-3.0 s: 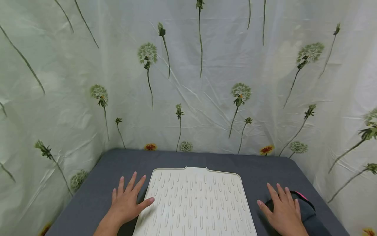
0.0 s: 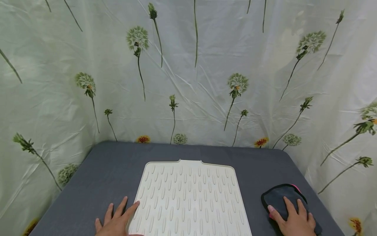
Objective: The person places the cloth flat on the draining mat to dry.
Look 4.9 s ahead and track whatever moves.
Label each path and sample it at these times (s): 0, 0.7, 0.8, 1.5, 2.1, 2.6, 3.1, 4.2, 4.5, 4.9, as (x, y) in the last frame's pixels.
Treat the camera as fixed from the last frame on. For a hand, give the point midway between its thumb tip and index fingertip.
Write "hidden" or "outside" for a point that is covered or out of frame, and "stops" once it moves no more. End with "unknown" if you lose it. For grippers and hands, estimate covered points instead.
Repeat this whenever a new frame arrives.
dark blue-gray cloth with pink underside: (287, 206) (288, 205) (289, 206) (294, 205) (278, 195) (261, 191) (238, 185) (203, 187) (195, 188) (189, 189)
right hand: (279, 208) (288, 213) (290, 214) (300, 211) (281, 201) (262, 198) (242, 192) (206, 194) (199, 195) (192, 197)

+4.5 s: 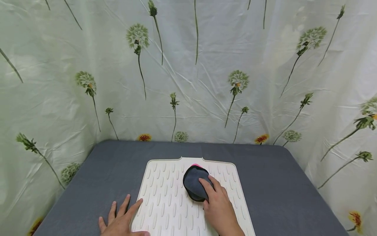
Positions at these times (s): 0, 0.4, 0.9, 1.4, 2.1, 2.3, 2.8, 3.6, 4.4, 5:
dark blue-gray cloth with pink underside: (197, 185) (191, 186) (188, 190) (191, 192) (198, 197) stops
right hand: (202, 192) (194, 193) (191, 196) (194, 197) (226, 200) (229, 208) (228, 218) (219, 220) (214, 225) (216, 222)

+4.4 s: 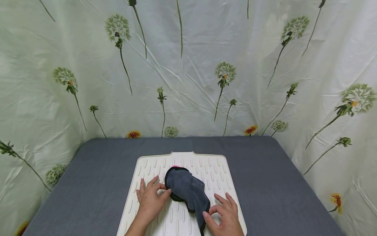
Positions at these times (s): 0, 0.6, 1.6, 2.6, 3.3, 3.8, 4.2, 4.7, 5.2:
dark blue-gray cloth with pink underside: (188, 191) (189, 192) (185, 195) (183, 199) (184, 200) (183, 203) (183, 207) (183, 208) (186, 209)
left hand: (166, 194) (165, 197) (153, 198) (142, 203) (136, 207) (133, 213) (131, 220) (133, 218) (135, 207)
right hand: (204, 217) (206, 214) (216, 207) (226, 206) (231, 207) (231, 211) (230, 214) (229, 214) (234, 206)

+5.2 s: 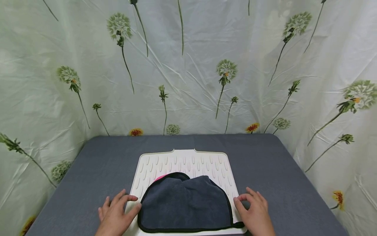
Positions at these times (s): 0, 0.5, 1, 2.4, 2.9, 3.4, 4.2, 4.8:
dark blue-gray cloth with pink underside: (185, 205) (185, 205) (185, 205) (185, 205) (193, 205) stops
left hand: (137, 203) (146, 193) (164, 179) (183, 177) (183, 182) (182, 181) (178, 178) (175, 176)
right hand: (235, 203) (234, 196) (225, 188) (210, 186) (207, 187) (209, 187) (214, 185) (217, 185)

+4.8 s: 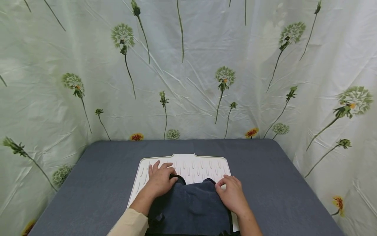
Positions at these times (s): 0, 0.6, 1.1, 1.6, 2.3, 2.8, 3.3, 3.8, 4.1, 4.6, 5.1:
dark blue-gray cloth with pink underside: (190, 208) (188, 208) (187, 206) (185, 205) stops
left hand: (174, 180) (168, 176) (164, 175) (161, 172) (156, 168) (153, 167) (151, 166) (148, 165) (144, 165) stops
right hand: (216, 189) (219, 188) (221, 188) (222, 188) (224, 188) (225, 188) (226, 189) (228, 190) (229, 191) (228, 196) (227, 191)

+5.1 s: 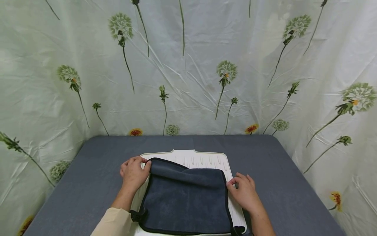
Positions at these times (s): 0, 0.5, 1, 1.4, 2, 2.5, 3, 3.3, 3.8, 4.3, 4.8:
left hand: (145, 164) (148, 162) (150, 157) (157, 156) (161, 157) (162, 162) (162, 164) (163, 164) (162, 164) (159, 163) (158, 160)
right hand: (228, 187) (226, 175) (220, 175) (220, 173) (220, 171) (218, 173) (219, 175) (219, 177) (219, 176) (220, 174) (220, 173)

